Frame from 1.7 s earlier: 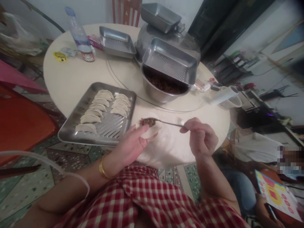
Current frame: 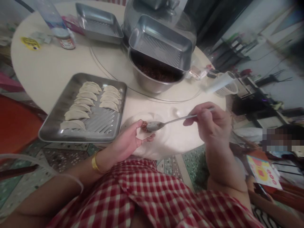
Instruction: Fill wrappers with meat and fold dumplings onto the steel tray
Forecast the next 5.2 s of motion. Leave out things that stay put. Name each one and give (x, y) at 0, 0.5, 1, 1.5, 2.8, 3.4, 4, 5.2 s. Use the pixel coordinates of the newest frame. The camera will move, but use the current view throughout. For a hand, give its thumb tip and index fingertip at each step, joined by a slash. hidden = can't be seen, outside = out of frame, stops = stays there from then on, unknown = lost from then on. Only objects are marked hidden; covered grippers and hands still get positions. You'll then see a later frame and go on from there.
metal spoon: (175, 120) (165, 120) (169, 123) (169, 126) (165, 119) (167, 121) (174, 102) hidden
dumpling wrapper with meat filling: (144, 130) (144, 129) (142, 128) (140, 127) (141, 128) (142, 128) (142, 124) (142, 123)
left hand: (144, 120)/(150, 122) (142, 118)/(150, 120) (140, 116)/(147, 118) (138, 116)/(146, 117) (142, 127)/(148, 124) (144, 124)/(149, 123) (139, 114)/(147, 118) (139, 115)/(144, 117)
right hand: (199, 110)/(192, 115) (177, 108)/(175, 115) (190, 119)/(183, 122) (191, 129)/(186, 127) (187, 113)/(179, 117) (185, 121)/(179, 121) (201, 98)/(191, 102) (162, 135)/(161, 129)

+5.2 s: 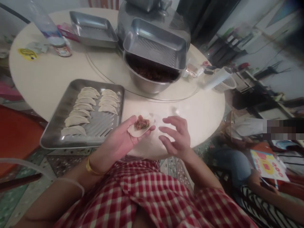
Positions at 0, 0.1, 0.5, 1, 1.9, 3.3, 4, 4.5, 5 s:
dumpling wrapper with meat filling: (141, 125) (143, 125) (148, 129) (149, 132) (153, 132) (154, 132) (154, 130) (151, 129) (149, 129)
left hand: (137, 117)/(142, 118) (141, 119)/(145, 119) (153, 129)/(152, 126) (150, 123)/(154, 124) (150, 139)/(157, 122) (151, 120)/(159, 122) (152, 119)/(160, 119) (147, 117)/(156, 117) (145, 118)/(156, 119)
right hand: (161, 135)/(159, 129) (159, 138)/(158, 133) (157, 134)/(156, 133) (159, 135)/(156, 136) (164, 135)/(164, 135) (191, 106)/(186, 105) (190, 124)/(177, 113) (178, 141)/(162, 124) (191, 110)/(185, 103)

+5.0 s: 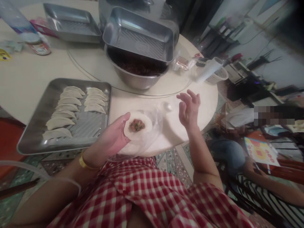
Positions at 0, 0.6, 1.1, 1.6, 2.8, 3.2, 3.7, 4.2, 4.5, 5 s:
dumpling wrapper with meat filling: (137, 126) (138, 125) (134, 123) (135, 121) (139, 122) (138, 122) (139, 122) (135, 121) stops
left hand: (132, 115)/(143, 115) (133, 115)/(145, 113) (129, 112)/(141, 113) (128, 109)/(142, 107) (124, 110)/(144, 108) (124, 109)/(144, 107) (124, 109)/(144, 108) (122, 110)/(140, 112) (118, 109)/(141, 106) (115, 104)/(139, 104)
right hand: (180, 104)/(175, 97) (180, 112)/(170, 100) (163, 133)/(150, 120) (154, 150)/(139, 136) (176, 100)/(180, 93) (176, 100)/(178, 95) (167, 106)/(167, 92) (128, 142)/(122, 120) (130, 149)/(122, 131) (148, 148)/(139, 134)

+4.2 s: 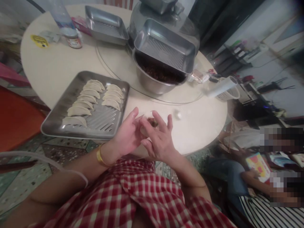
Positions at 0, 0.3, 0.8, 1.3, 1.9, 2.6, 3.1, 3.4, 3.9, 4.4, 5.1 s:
dumpling wrapper with meat filling: (150, 123) (149, 122) (149, 121) (149, 120) (148, 122) (153, 131) (155, 137) (156, 137) (159, 131) (157, 129) (154, 133)
left hand: (139, 110)/(157, 115) (137, 108)/(158, 109) (136, 104)/(158, 107) (133, 102)/(157, 107) (133, 104)/(156, 109) (153, 123)/(164, 119) (160, 132)/(165, 130) (162, 133)/(167, 131) (160, 136)/(166, 126) (155, 129)/(165, 126) (146, 128)/(149, 129)
right hand: (143, 141)/(143, 119) (144, 148)/(139, 129) (160, 151)/(155, 136) (157, 157)/(150, 144) (169, 146)/(169, 134) (158, 139)/(155, 140) (153, 148)/(154, 143) (159, 140)/(157, 138) (160, 130)/(162, 120) (152, 133)/(157, 110) (152, 137)/(154, 130)

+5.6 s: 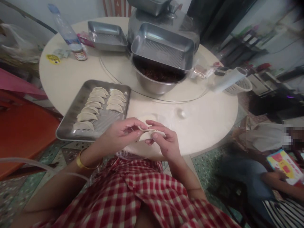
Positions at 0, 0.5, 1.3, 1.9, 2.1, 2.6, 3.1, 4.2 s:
left hand: (142, 131)/(147, 130) (142, 132)/(142, 132) (143, 136)/(149, 137) (148, 134)/(150, 133) (147, 136)/(149, 136) (149, 135)/(150, 134) (144, 132)/(148, 134) (144, 133)/(146, 133)

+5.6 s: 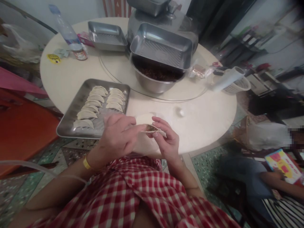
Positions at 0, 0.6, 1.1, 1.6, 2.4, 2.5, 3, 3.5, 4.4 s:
dumpling wrapper with meat filling: (153, 130) (158, 130) (160, 136) (162, 141) (155, 142) (154, 142) (152, 133) (149, 131) (149, 132)
left hand: (134, 131)/(145, 128) (138, 124)/(137, 126) (132, 142)/(129, 145) (125, 150)/(129, 142) (125, 148)/(128, 141) (134, 142)/(139, 137) (143, 131)/(146, 135) (143, 128)/(143, 133) (139, 132)/(142, 132)
right hand: (153, 134)/(152, 124) (158, 133)/(160, 125) (163, 141)/(165, 133) (163, 145)/(164, 137) (157, 145)/(158, 137) (155, 146)/(155, 137) (150, 134)/(149, 128) (146, 134)/(144, 128) (150, 131)/(149, 129)

